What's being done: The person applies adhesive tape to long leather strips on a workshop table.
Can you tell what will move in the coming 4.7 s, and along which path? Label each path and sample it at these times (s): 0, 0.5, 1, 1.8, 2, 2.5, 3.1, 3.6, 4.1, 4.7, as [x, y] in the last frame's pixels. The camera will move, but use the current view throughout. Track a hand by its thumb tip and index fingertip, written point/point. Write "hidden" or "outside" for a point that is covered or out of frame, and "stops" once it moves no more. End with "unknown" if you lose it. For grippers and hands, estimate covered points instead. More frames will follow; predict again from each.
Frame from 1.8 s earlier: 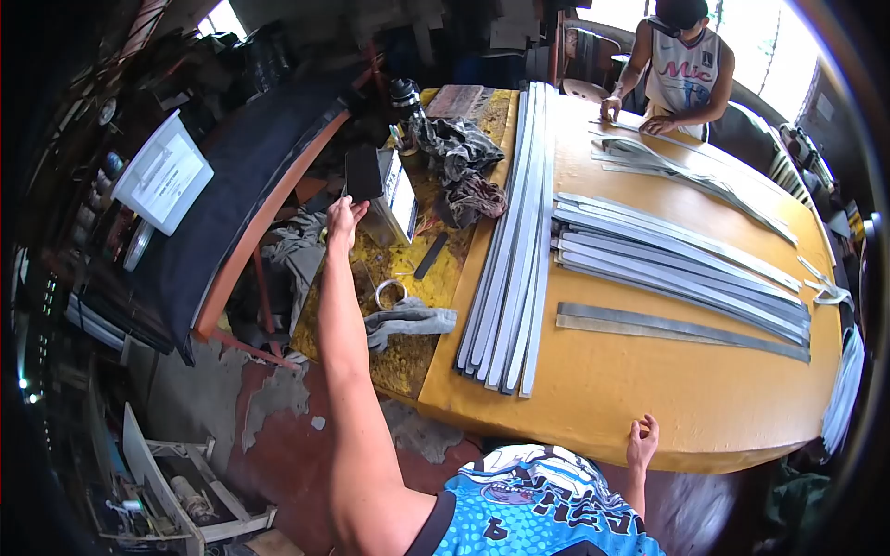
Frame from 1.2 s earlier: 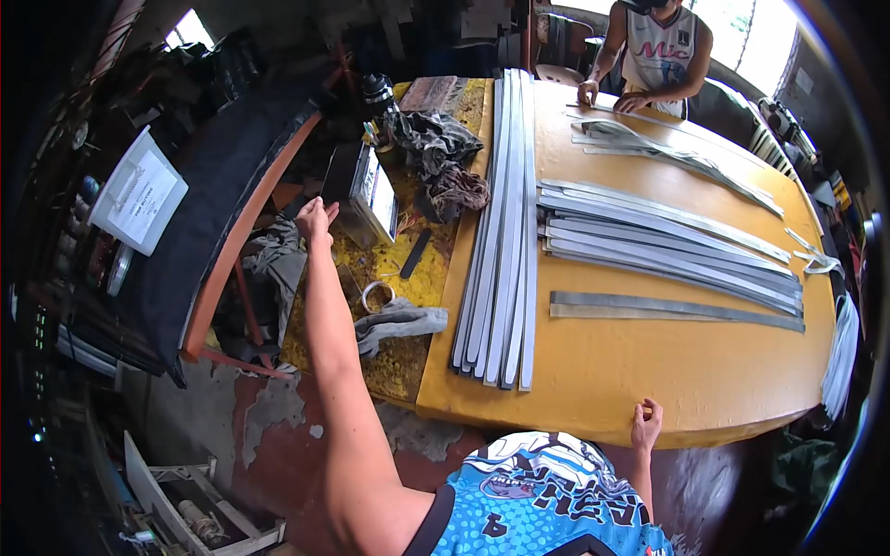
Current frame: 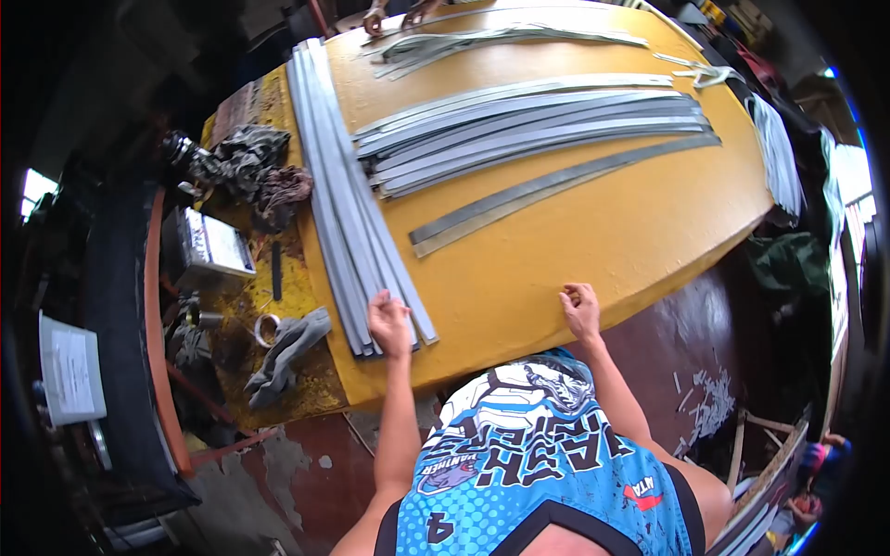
dark grey leather strip: [567, 174] [567, 174] [567, 174] [565, 178] [570, 174] [572, 166] [608, 182] [624, 192] [644, 222] [623, 235]
left hand: [393, 301]/[386, 291] [518, 310]/[515, 309] [506, 296]/[502, 295] [421, 222]/[398, 222] [439, 202]/[421, 198] [445, 255]/[431, 261] [396, 314]/[393, 317] [405, 292]/[402, 291] [412, 308]/[409, 309] [430, 299]/[430, 301]
right hand: [563, 293]/[567, 288] [584, 301]/[580, 292] [623, 280]/[611, 278] [608, 262]/[599, 267] [579, 239]/[566, 248] [638, 130]/[631, 122] [716, 137]/[709, 129] [727, 142]/[727, 140] [747, 169]/[752, 170] [747, 189]/[745, 191]

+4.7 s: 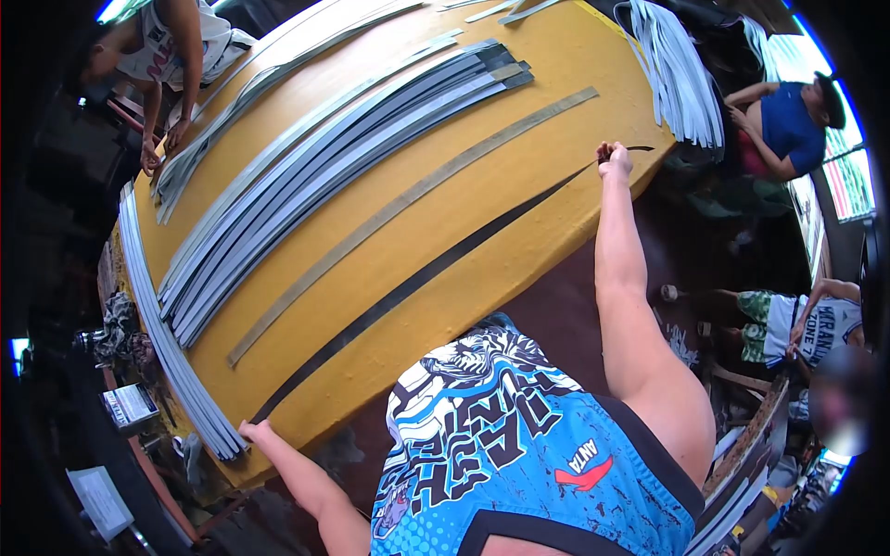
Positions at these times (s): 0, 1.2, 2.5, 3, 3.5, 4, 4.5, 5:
dark grey leather strip: [431, 270] [412, 309] [389, 207] [383, 275] [450, 266] [448, 272] [435, 287] [420, 303]
left hand: [237, 416]/[241, 415] [213, 452]/[218, 419] [98, 463]/[83, 451] [175, 442]/[181, 430] [284, 380]/[265, 389] [289, 387]/[274, 390] [288, 386]/[275, 393] [268, 391]/[258, 401]
right hand: [614, 141]/[612, 144] [602, 150]/[595, 142] [464, 179]/[448, 163] [617, 113]/[606, 98] [570, 190]/[582, 167] [492, 170]/[498, 158] [352, 172]/[354, 165] [297, 250]/[297, 245]

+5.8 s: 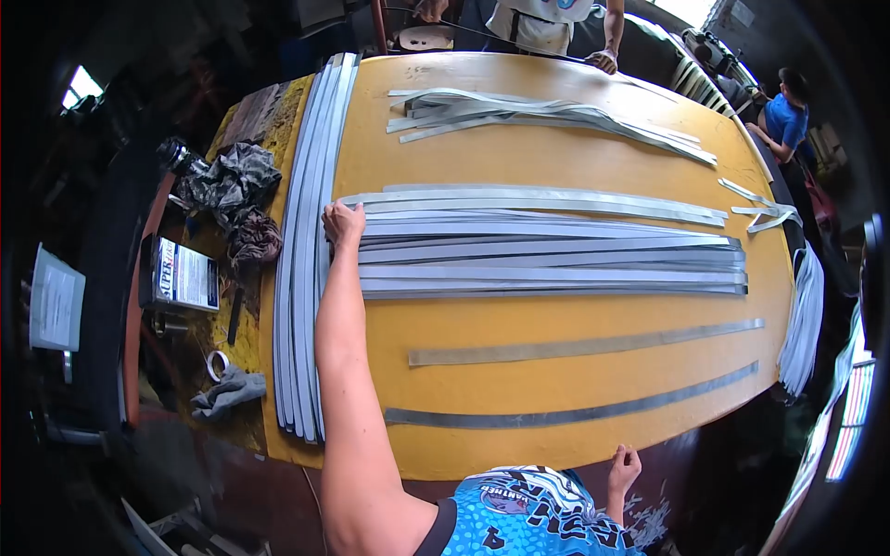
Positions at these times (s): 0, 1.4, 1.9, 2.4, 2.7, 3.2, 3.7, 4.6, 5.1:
dark grey leather strip: [584, 414] [584, 414] [584, 414] [584, 414] [584, 414] [584, 414] [584, 414] [590, 392] [583, 405]
light grey tapered strip: [542, 204] [667, 254] [640, 323] [680, 397] [660, 436] [638, 421] [605, 424] [580, 460] [556, 462]
left hand: [360, 202]/[340, 199] [513, 339]/[515, 321] [331, 476]/[315, 461] [367, 483]/[367, 469] [399, 447]/[406, 445] [402, 430]/[402, 431] [418, 452]/[409, 447] [391, 410]/[383, 401] [388, 431]/[384, 423]
right hand: [622, 445]/[617, 455] [672, 243]/[634, 220] [732, 212]/[725, 206] [768, 335]/[767, 325] [759, 382]/[756, 380] [742, 380]/[742, 383] [684, 379]/[685, 375] [453, 469]/[447, 459] [437, 468]/[433, 460]

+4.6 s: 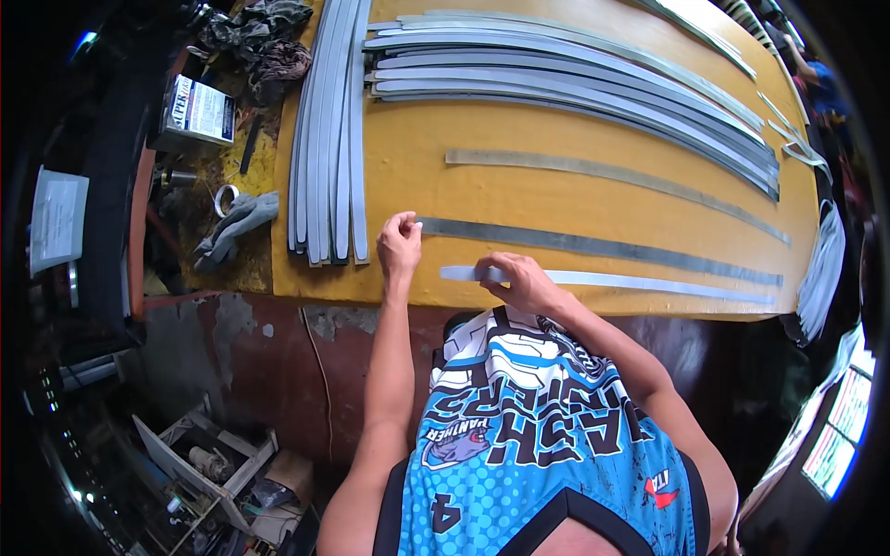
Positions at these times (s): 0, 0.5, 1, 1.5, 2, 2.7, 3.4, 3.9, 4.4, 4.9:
dark grey leather strip: [623, 249] [615, 260] [609, 260] [608, 261] [605, 261] [600, 261] [599, 260] stops
light grey tapered strip: [633, 282] [607, 279] [593, 274] [586, 268] [576, 266] stops
left hand: [416, 223]/[407, 214] [412, 245]/[408, 235] [399, 246]/[408, 234] [399, 245]/[406, 231] [400, 245]/[406, 231] [400, 245]/[406, 232] [414, 248]/[417, 237] [412, 249]/[411, 231] stops
right hand: [487, 283]/[481, 269] [468, 282]/[464, 270] [455, 268]/[450, 260] [452, 258]/[446, 249] stops

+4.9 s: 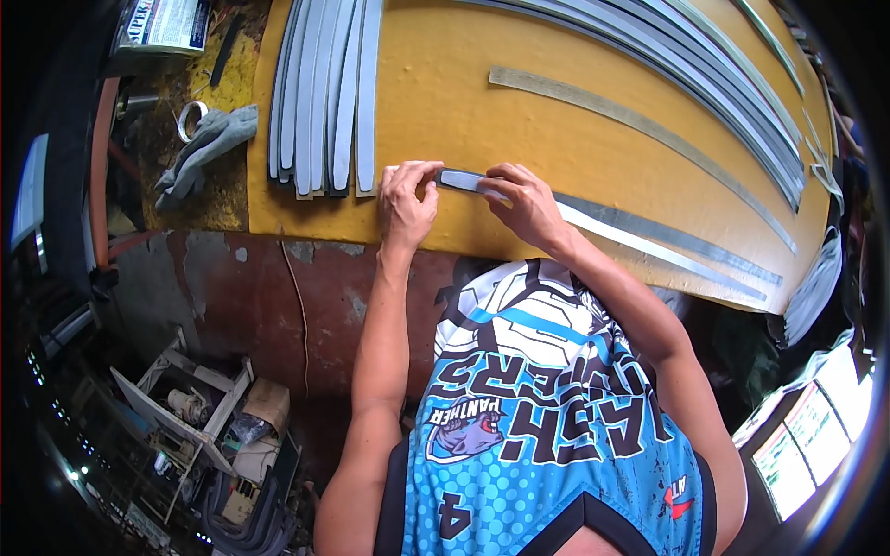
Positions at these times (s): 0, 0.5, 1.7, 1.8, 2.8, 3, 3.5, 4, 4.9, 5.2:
left hand: [430, 183]/[437, 163] [443, 178]/[441, 170] [448, 178]/[441, 171] [447, 178]/[442, 171] [467, 196]/[463, 172] [468, 196]/[463, 174] unknown

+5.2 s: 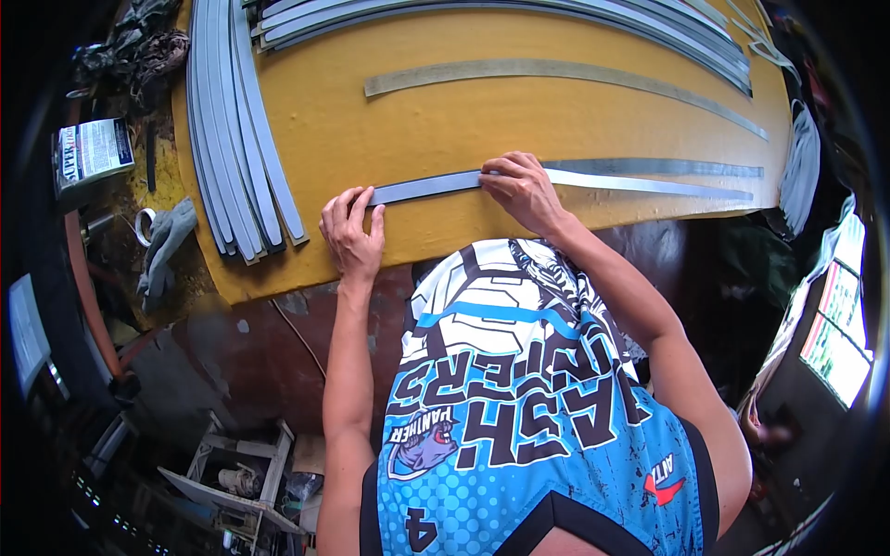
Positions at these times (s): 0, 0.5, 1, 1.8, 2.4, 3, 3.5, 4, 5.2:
light grey tapered strip: [563, 177] [571, 180] [591, 175] [593, 169] [592, 168] [593, 168] [595, 168] [598, 168] [617, 168]
left hand: [383, 210]/[371, 191] [468, 211]/[463, 181] [470, 197]/[462, 174] [466, 191]/[456, 172] [469, 190]/[470, 170] [470, 189]/[470, 170] [500, 184]/[499, 166] [511, 182]/[509, 166] [546, 178]/[550, 164]
right hand: [489, 189]/[484, 180] [490, 191]/[484, 182] [558, 185]/[559, 178] [569, 181]/[568, 175] [568, 178]/[565, 173] [567, 179]/[565, 172] [567, 179]/[564, 171] [568, 180]/[564, 171] [624, 175]/[625, 171]

